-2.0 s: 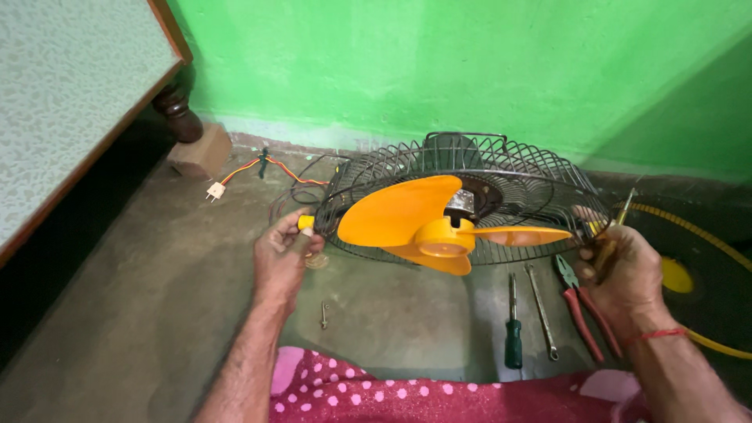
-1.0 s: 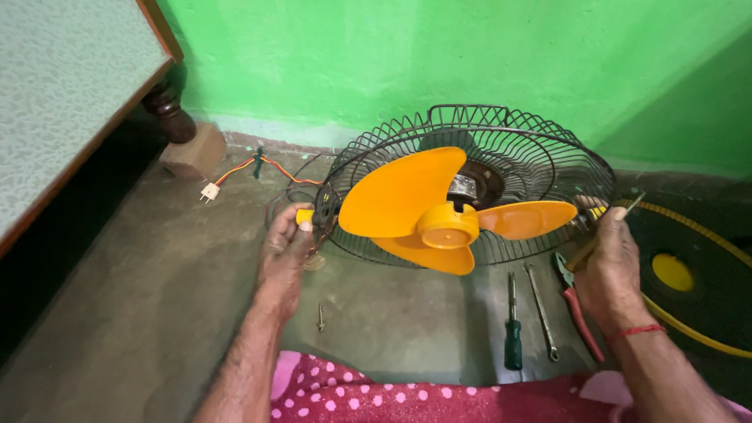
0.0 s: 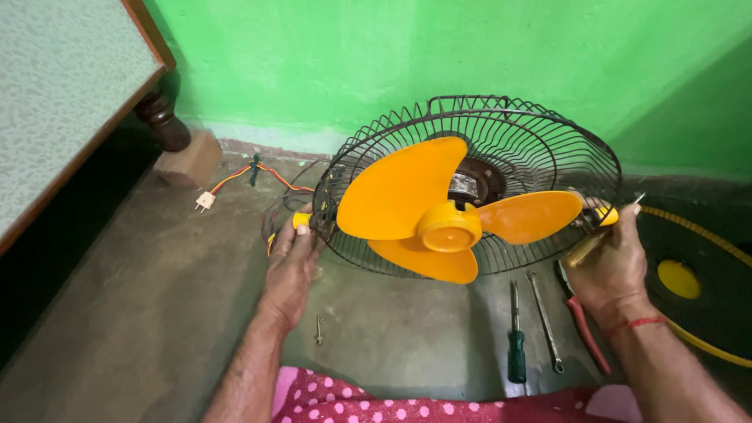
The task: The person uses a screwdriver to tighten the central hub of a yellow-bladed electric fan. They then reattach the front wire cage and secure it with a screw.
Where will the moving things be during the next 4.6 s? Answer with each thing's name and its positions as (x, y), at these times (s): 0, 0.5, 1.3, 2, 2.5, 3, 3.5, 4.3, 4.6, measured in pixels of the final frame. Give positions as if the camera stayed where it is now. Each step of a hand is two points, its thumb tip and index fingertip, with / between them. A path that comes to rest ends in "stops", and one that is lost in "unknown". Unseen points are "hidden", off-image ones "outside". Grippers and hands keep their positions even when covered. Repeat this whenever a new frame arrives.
yellow tester screwdriver: (592, 242) (594, 239) (598, 246) (590, 246) (589, 247) (593, 257) (621, 236) (587, 263) (563, 268)
left hand: (304, 228)/(315, 207) (301, 223)/(310, 206) (296, 219)/(310, 207) (300, 212)/(317, 206) (314, 215)/(317, 213) (329, 239)/(303, 205) (341, 262)/(309, 227) (362, 307)/(350, 274) (364, 314)/(352, 278)
right hand: (640, 200)/(590, 200) (642, 199)/(589, 196) (627, 202)/(579, 205) (618, 206)/(572, 212) (614, 206)/(574, 209) (616, 216)/(584, 217) (617, 237)/(583, 230) (575, 263)/(546, 269) (554, 269)/(527, 278)

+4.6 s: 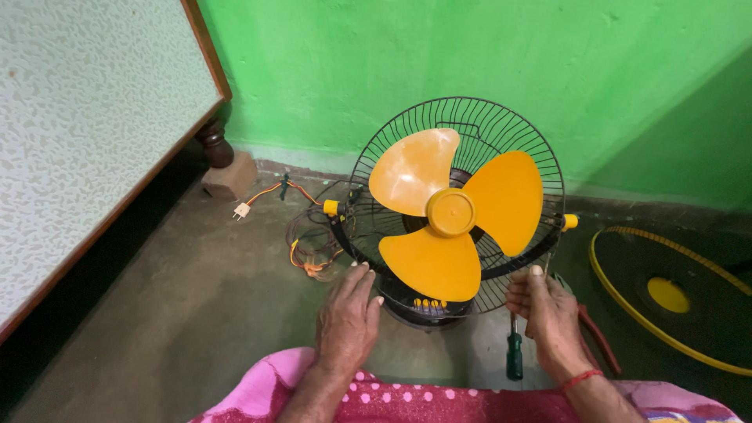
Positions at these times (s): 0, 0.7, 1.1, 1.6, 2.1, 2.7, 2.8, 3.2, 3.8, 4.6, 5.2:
yellow tester screwdriver: (545, 270) (540, 270) (535, 269) (531, 270) (529, 271) (522, 273) (522, 273) (522, 278) (503, 279) (476, 281) (441, 307)
left hand: (378, 301)/(369, 271) (376, 301)/(369, 275) (376, 306)/(369, 278) (375, 309)/(369, 276) (374, 313)/(368, 276) (371, 315)/(367, 277) (371, 317)/(367, 278) (373, 315)/(369, 277) (368, 306)/(365, 293) (371, 319)/(370, 315) (331, 314)/(336, 310)
right hand: (537, 270)/(516, 280) (531, 269)/(510, 279) (526, 270)/(508, 280) (521, 271)/(506, 281) (519, 272)/(505, 278) (512, 276)/(499, 283) (512, 276)/(500, 282) (511, 275)/(498, 279) (507, 274)/(493, 278) (484, 294)/(471, 293) (452, 317)/(445, 304)

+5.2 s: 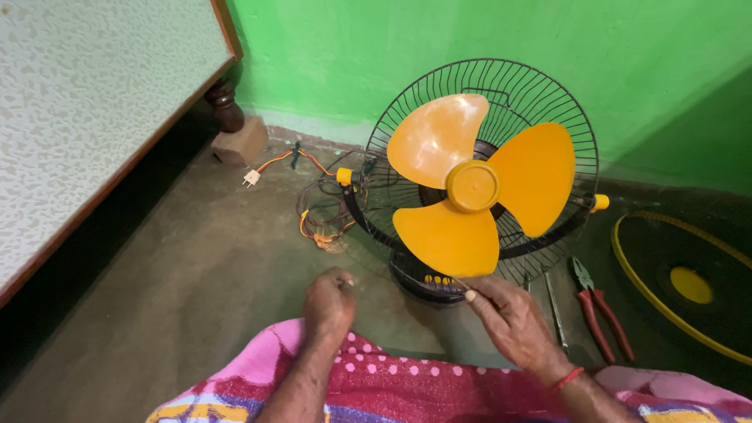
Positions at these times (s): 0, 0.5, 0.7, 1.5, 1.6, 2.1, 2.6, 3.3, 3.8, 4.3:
yellow tester screwdriver: (463, 286) (425, 312) (414, 317) (403, 313) (403, 313) (417, 318) stops
small metal bolt: hidden (344, 286) (345, 286) (331, 280) (329, 280) (321, 276) (310, 268) (304, 229) (350, 232) (355, 232)
left hand: (343, 285)/(349, 280) (335, 287)/(337, 282) (336, 287)/(337, 283) (341, 292)/(339, 286) (339, 293)/(339, 288) (323, 279)/(322, 279) (312, 267)/(313, 265) (303, 234)/(308, 231) (343, 235)/(350, 232) (348, 236)/(349, 223)
right hand: (471, 296)/(465, 282) (438, 326)/(432, 309) (429, 331)/(427, 319) (420, 327)/(413, 314) (417, 326)/(408, 310) (380, 311)/(377, 300) (344, 295)/(336, 289) (347, 302)/(344, 293) (368, 236)/(368, 224) (368, 228)/(367, 231)

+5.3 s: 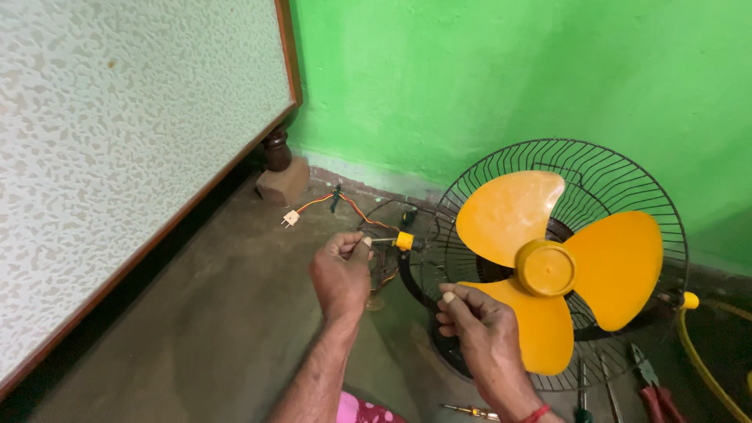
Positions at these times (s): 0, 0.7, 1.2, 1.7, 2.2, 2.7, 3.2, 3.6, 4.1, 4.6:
left hand: (366, 239)/(363, 235) (376, 242)/(377, 233) (386, 241)/(381, 230) (387, 242)/(388, 231) (431, 262)/(402, 234) (430, 266)/(402, 239) (430, 266)/(402, 237) (430, 271)/(401, 236) stops
right hand: (450, 297)/(442, 290) (445, 295)/(442, 294) (436, 297)/(432, 281) (430, 303)/(426, 286) (435, 306)/(430, 283) (452, 274)/(448, 268) (445, 255)/(443, 252) (441, 252)/(439, 248) stops

